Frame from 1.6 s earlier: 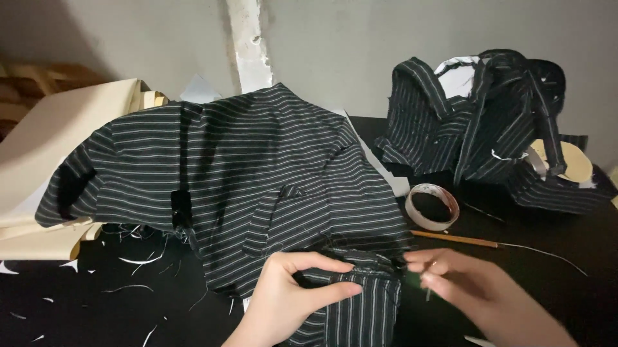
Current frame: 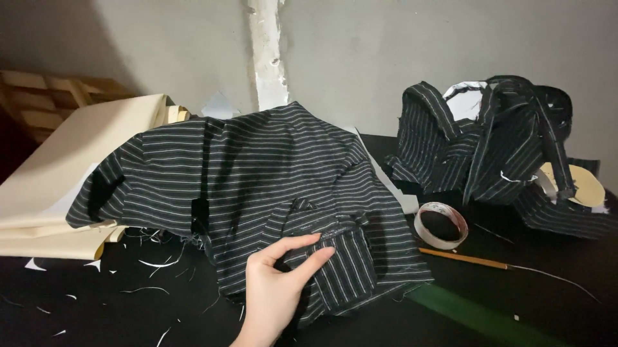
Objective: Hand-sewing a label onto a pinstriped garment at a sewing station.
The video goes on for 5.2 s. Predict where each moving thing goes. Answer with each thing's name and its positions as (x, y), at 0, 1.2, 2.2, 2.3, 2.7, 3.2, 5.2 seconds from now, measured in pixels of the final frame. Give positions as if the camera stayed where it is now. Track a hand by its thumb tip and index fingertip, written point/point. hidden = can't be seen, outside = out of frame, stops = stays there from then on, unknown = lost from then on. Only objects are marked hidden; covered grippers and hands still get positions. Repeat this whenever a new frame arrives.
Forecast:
small pinstriped fabric piece: (330, 265) (355, 292) (356, 293) (356, 292) (358, 293) (358, 294) (365, 309)
sewing needle with black thread: hidden (399, 274) (387, 269) (387, 268) (390, 271) (384, 271) hidden
left hand: (330, 252)/(322, 238) (354, 280)/(345, 256) (356, 280)/(348, 259) (355, 280)/(348, 259) (358, 280)/(352, 259) (360, 283)/(358, 265) (363, 305)/(364, 282)

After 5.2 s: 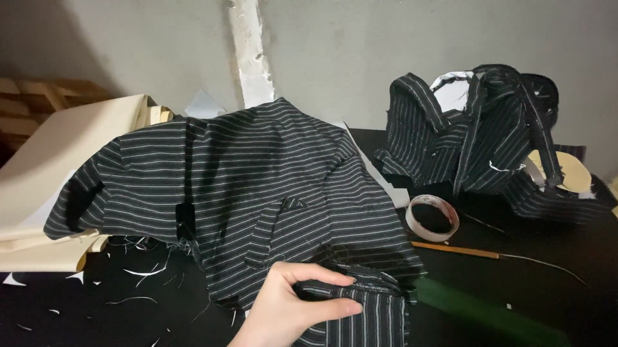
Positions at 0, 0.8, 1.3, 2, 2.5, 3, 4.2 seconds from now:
left hand: (357, 305)/(357, 281) (358, 297)/(352, 270) (362, 296)/(354, 271) (361, 298)/(353, 272) (363, 299)/(354, 273) (361, 297)/(357, 273) (368, 312)/(370, 290)

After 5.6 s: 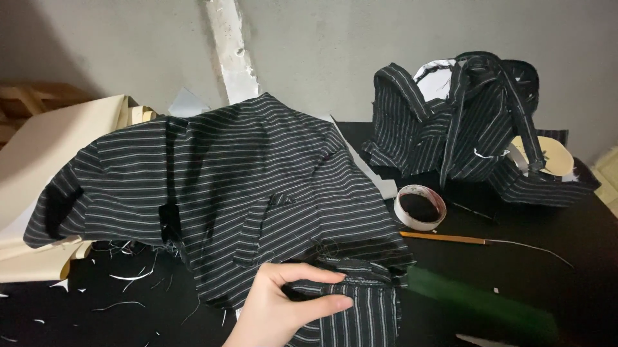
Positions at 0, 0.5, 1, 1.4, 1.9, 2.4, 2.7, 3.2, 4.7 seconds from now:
small pinstriped fabric piece: (351, 307) (348, 299) (352, 296) (353, 294) (353, 296) (357, 299) (349, 294) (355, 300) (333, 278)
sewing needle with black thread: hidden hidden (394, 285) (393, 280) (395, 285) (396, 291) (386, 294) (389, 264) hidden
left hand: (349, 301)/(349, 278) (346, 296)/(342, 269) (346, 295)/(337, 266) (349, 297)/(337, 267) (355, 308)/(339, 278) (360, 310)/(345, 283) (348, 300)/(336, 273) (356, 309)/(345, 283) (334, 275)/(321, 253)

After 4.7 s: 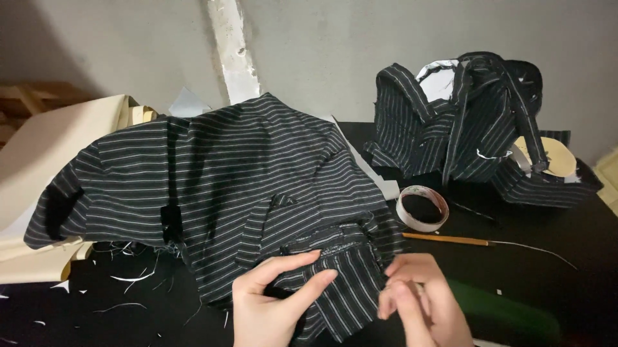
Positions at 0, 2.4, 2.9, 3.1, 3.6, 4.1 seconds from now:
small pinstriped fabric piece: (333, 280) (342, 280) (383, 279) (404, 287) (388, 282) (379, 284)
left hand: (334, 277)/(321, 255) (326, 276)/(313, 251) (364, 314)/(355, 240) (335, 307)/(342, 266) (354, 268)/(352, 262) (347, 264)/(347, 267)
right hand: (397, 285)/(387, 283) (612, 279)/(582, 275) (414, 265)/(412, 276) (422, 274)/(421, 288) (395, 262)/(398, 274) (451, 207)/(436, 220)

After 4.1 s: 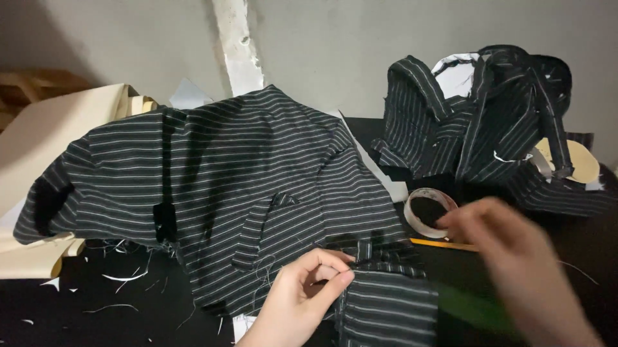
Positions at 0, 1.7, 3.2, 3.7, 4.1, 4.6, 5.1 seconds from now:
small pinstriped fabric piece: (384, 299) (378, 300) (374, 305) (369, 299) (375, 291) (377, 290) (375, 286)
sewing needle with black thread: hidden hidden hidden (376, 298) (360, 297) (360, 306) (362, 319)
left hand: (350, 275)/(349, 279) (358, 292)/(355, 292) (359, 300)/(364, 254) (350, 286)/(344, 274) (349, 293)/(340, 288) (350, 296)/(342, 306) (353, 301)/(347, 317)

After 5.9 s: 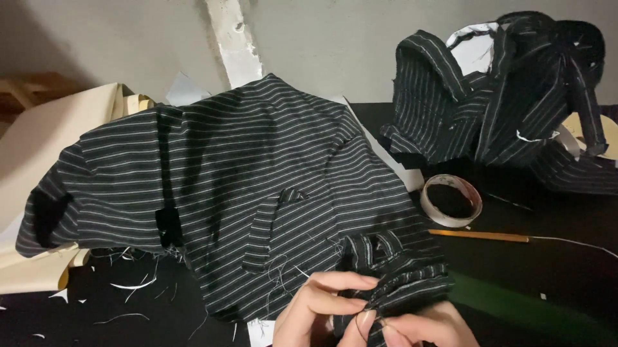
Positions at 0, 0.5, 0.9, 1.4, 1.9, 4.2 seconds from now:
left hand: (374, 307)/(361, 312) (376, 307)/(363, 315) (375, 308)/(364, 317) (368, 310)/(363, 321) (368, 310)/(362, 325) (376, 324)/(377, 331)
right hand: (384, 333)/(375, 338) (389, 330)/(386, 336) (388, 333)/(391, 332) (385, 335)/outside (384, 338)/outside (397, 336)/(394, 340)

